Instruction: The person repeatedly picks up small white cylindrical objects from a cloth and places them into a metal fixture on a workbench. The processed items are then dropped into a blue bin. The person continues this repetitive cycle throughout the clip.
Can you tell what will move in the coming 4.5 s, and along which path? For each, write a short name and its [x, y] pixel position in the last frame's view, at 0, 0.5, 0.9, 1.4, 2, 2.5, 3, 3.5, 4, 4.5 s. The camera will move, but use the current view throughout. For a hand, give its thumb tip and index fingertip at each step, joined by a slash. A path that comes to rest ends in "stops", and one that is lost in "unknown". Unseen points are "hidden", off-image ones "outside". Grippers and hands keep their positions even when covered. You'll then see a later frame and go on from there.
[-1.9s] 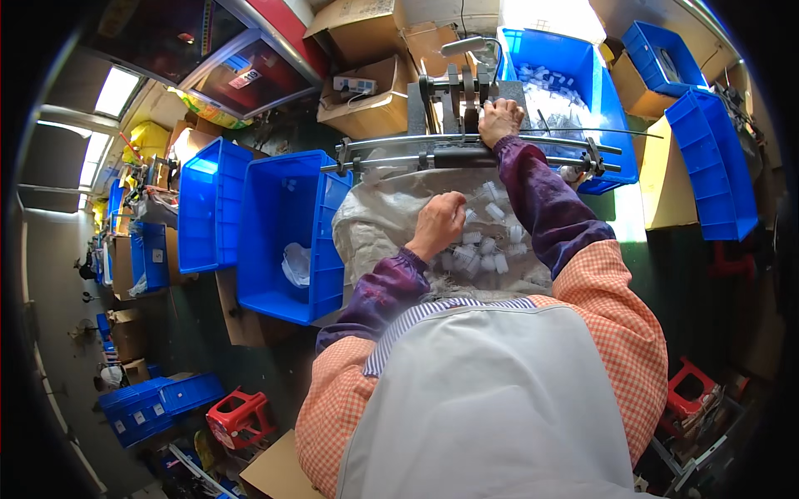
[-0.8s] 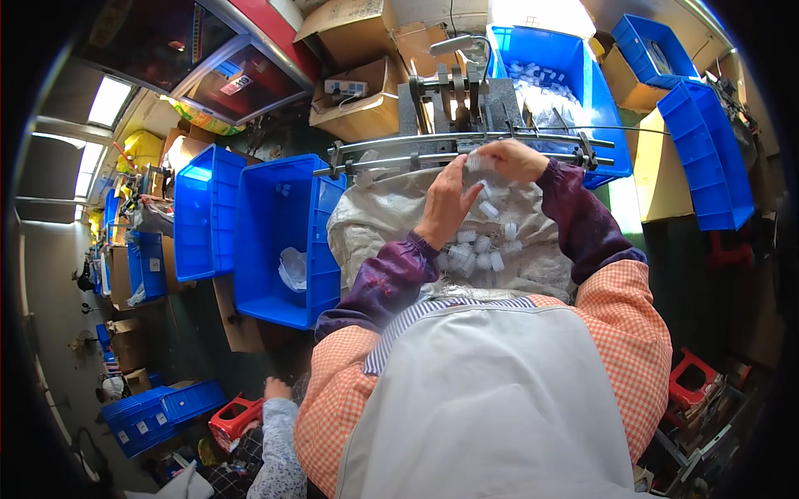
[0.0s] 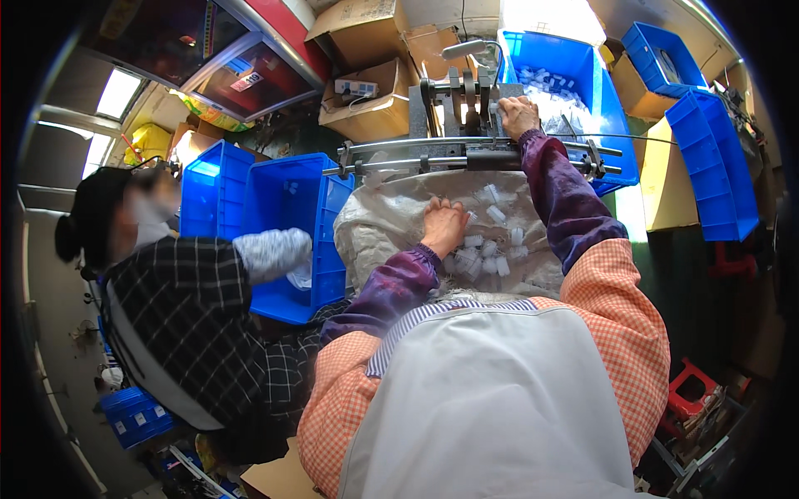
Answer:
sliding metal fixture carriage with black grip: [493, 161] [494, 160] [455, 161] [492, 159] [492, 159] [492, 159] [492, 159] [497, 161] [456, 161] [497, 160]
small white plastic cylinder: [499, 109] [499, 107] [479, 111] [521, 98] [560, 88] hidden hidden hidden hidden hidden
small white plastic cylinder: hidden hidden hidden [453, 206] [450, 211] [497, 132] [499, 109] [503, 106] [480, 114] [520, 110]
small white plastic cylinder: hidden hidden hidden hidden hidden hidden hidden hidden [444, 210] [457, 199]
left hand: [467, 220]/[458, 212] [460, 213]/[455, 204] [470, 209]/[473, 202] [453, 215]/[453, 206] [444, 214]/[445, 205] [462, 210]/[445, 183] [439, 221]/[440, 205] [442, 214]/[435, 209] [440, 215]/[441, 203] [451, 204]/[449, 191]
right hand: [500, 111]/[500, 106] [510, 119]/[515, 110] [479, 117]/[484, 110] [520, 112]/[517, 101] [560, 99]/[560, 87] [501, 138]/[499, 127] [507, 112]/[503, 106] [510, 113]/[514, 104] [483, 117]/[486, 109] [519, 114]/[520, 108]

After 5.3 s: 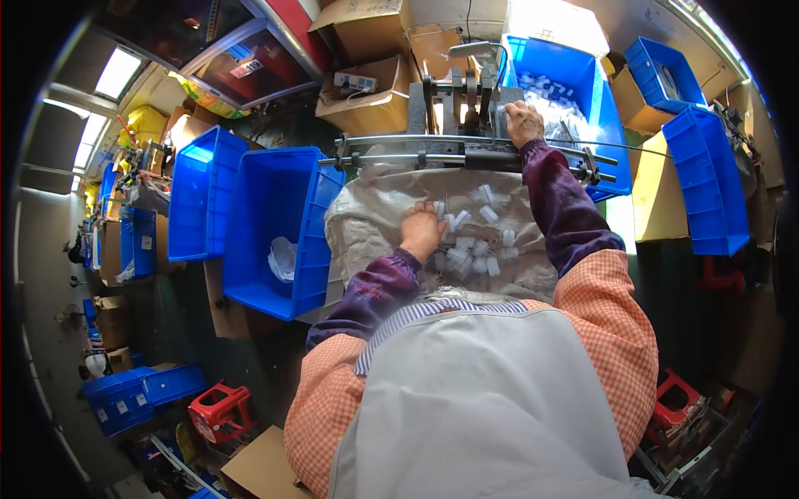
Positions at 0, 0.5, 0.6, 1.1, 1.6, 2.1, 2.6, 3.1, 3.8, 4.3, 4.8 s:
sliding metal fixture carriage with black grip: [493, 162] [493, 162] [493, 162] [492, 161] [467, 161] [494, 162] [494, 162] [494, 162] [488, 160] [477, 162] [495, 162]
small white plastic cylinder: [506, 114] [498, 112] [498, 110] [498, 110] [485, 121] [550, 94] hidden hidden hidden hidden hidden
small white plastic cylinder: hidden hidden hidden [446, 202] [430, 196] [465, 185] [505, 117] [497, 111] [496, 111] [487, 111] [542, 107]
small white plastic cylinder: hidden hidden hidden hidden hidden hidden hidden hidden [450, 212] [443, 206] [481, 184]
left hand: [443, 222]/[431, 210] [444, 219]/[444, 204] [443, 217]/[445, 204] [446, 208]/[445, 194] [434, 196]/[432, 187] [463, 187]/[457, 177] [461, 218]/[454, 199] [446, 227]/[449, 218] [447, 219]/[449, 212] [449, 200]/[451, 193] [472, 185]/[471, 178]
right hand: [508, 114]/[508, 109] [497, 111]/[500, 106] [496, 111]/[499, 107] [508, 121]/[513, 115] [488, 121]/[492, 112] [545, 106]/[550, 99] [507, 120]/[506, 115] [500, 112]/[500, 107] [503, 121]/[509, 115] [496, 121]/[499, 113] [544, 113]/[548, 95]

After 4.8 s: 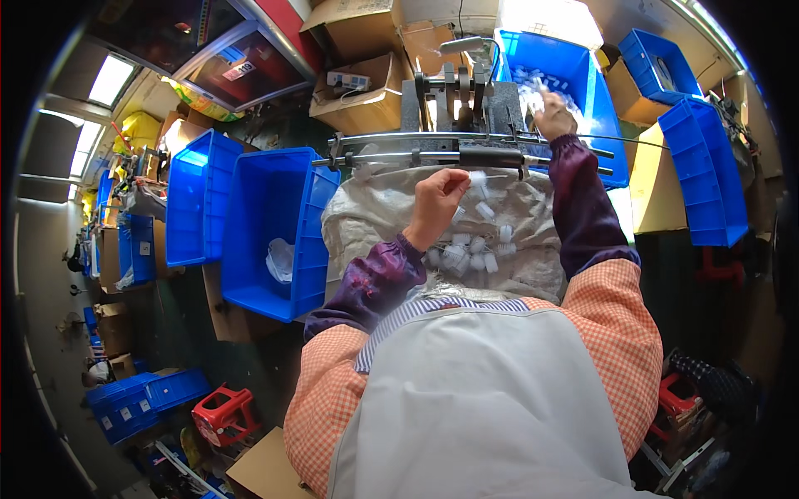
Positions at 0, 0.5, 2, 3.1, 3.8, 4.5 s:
sliding metal fixture carriage with black grip: [491, 157] [491, 157] [452, 156] [489, 158] [489, 158] [457, 158]
small white plastic cylinder: [476, 180] [496, 107] [472, 111] hidden hidden hidden
small white plastic cylinder: hidden hidden [457, 205] [501, 112] [493, 105] [476, 112]
left hand: [467, 181]/[465, 175] [448, 212]/[437, 201] [451, 209]/[450, 198] [485, 220]/[491, 201] [476, 220]/[486, 213] [472, 218]/[476, 207]
right hand: [538, 107]/[542, 89] [499, 109]/[497, 103] [474, 115]/[478, 107] [501, 111]/[500, 107] [494, 105]/[499, 100] [477, 115]/[482, 108]

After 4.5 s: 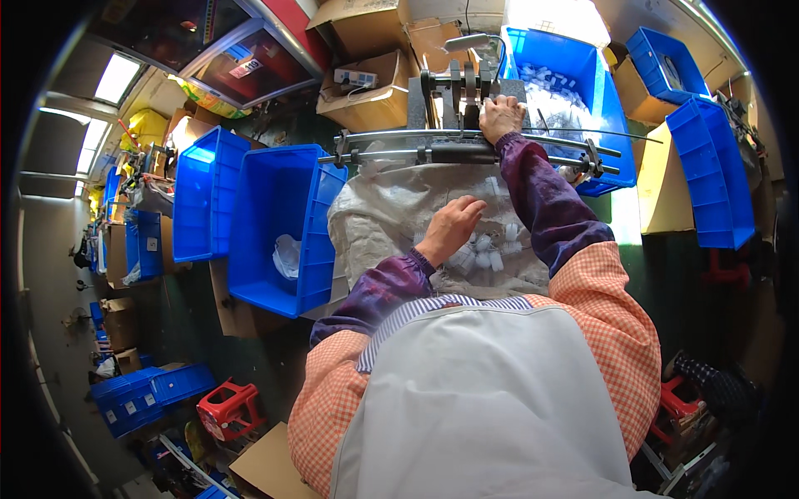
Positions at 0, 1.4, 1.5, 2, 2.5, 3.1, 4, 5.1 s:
sliding metal fixture carriage with black grip: [463, 156] [495, 154] [495, 154] [495, 154] [495, 154] [495, 154] [472, 154] [493, 155]
small white plastic cylinder: [483, 110] [557, 77] [596, 78] hidden hidden hidden hidden hidden
small white plastic cylinder: [479, 207] [459, 206] [470, 204] [483, 168] [502, 103] [495, 101] [485, 104] hidden
small white plastic cylinder: hidden hidden hidden hidden hidden [470, 203] [467, 208] [503, 103]
left hand: [478, 216]/[483, 205] [460, 209]/[461, 204] [472, 208]/[473, 202] [485, 186]/[482, 173] [479, 196]/[484, 188] [465, 208]/[470, 199] [462, 207]/[465, 199] [465, 223]/[465, 205]
right hand: [484, 113]/[489, 106] [553, 87]/[548, 92] [575, 89]/[578, 85] [495, 185]/[481, 170] [502, 102]/[502, 99] [498, 104]/[497, 101] [491, 112]/[495, 107] [505, 106]/[504, 102]

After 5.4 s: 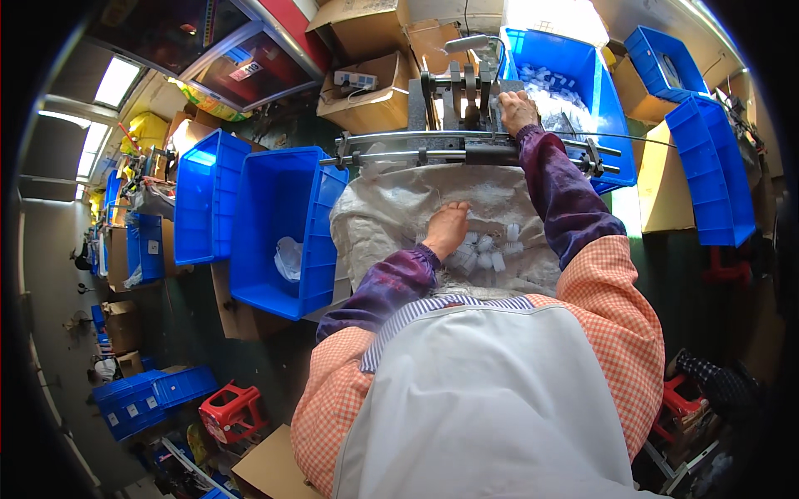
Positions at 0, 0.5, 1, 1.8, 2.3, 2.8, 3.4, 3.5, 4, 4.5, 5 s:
sliding metal fixture carriage with black grip: [493, 155] [493, 155] [493, 155] [496, 156] [494, 155] [464, 155] [497, 156] stops
small white plastic cylinder: [499, 104] [498, 103] [497, 104] [501, 104] [500, 104] [483, 111] [527, 94] [529, 92] [540, 98] hidden hidden
small white plastic cylinder: hidden hidden hidden [459, 203] [459, 204] [453, 199] [470, 184] [472, 184] [478, 179] [510, 105] [499, 102]
left hand: [463, 222]/[467, 206] [463, 220]/[468, 205] [463, 220]/[468, 205] [463, 210]/[462, 198] [463, 210]/[463, 197] [460, 200]/[460, 188] [469, 187]/[464, 177] [469, 187]/[464, 178] [473, 183]/[466, 172] [453, 217]/[444, 204] [455, 212]/[453, 202]
right hand: [500, 105]/[502, 101] [497, 103]/[500, 101] [497, 104]/[498, 101] [509, 113]/[518, 101] [509, 115]/[515, 107] [485, 114]/[489, 106] [526, 103]/[524, 99] [526, 105]/[524, 102] [529, 108]/[531, 95] [508, 106]/[507, 102] [501, 103]/[500, 100]

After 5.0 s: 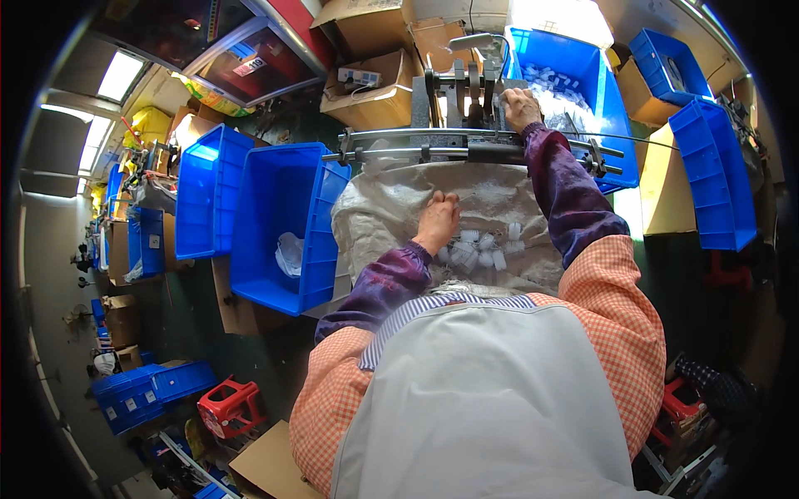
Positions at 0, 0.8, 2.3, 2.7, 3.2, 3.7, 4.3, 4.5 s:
sliding metal fixture carriage with black grip: [497, 153] [499, 154] [497, 153] [497, 153] [498, 153] [456, 153] [496, 154] [496, 154]
small white plastic cylinder: hidden [451, 204] [504, 118] [502, 101] [502, 102] [483, 106] [532, 90] [560, 77]
small white plastic cylinder: hidden hidden hidden hidden hidden [452, 192] [451, 191] [471, 192]
left hand: [458, 210]/[456, 200] [451, 208]/[453, 195] [488, 227]/[489, 195] [470, 261]/[483, 248] [451, 210]/[452, 205] [447, 198]/[455, 190] [452, 199]/[461, 188] [467, 195]/[475, 185]
right hand: [505, 102]/[504, 99] [511, 111]/[519, 105] [508, 124]/[505, 119] [504, 103]/[504, 99] [513, 109]/[518, 102] [486, 111]/[490, 104] [532, 104]/[532, 97] [543, 102]/[549, 86]

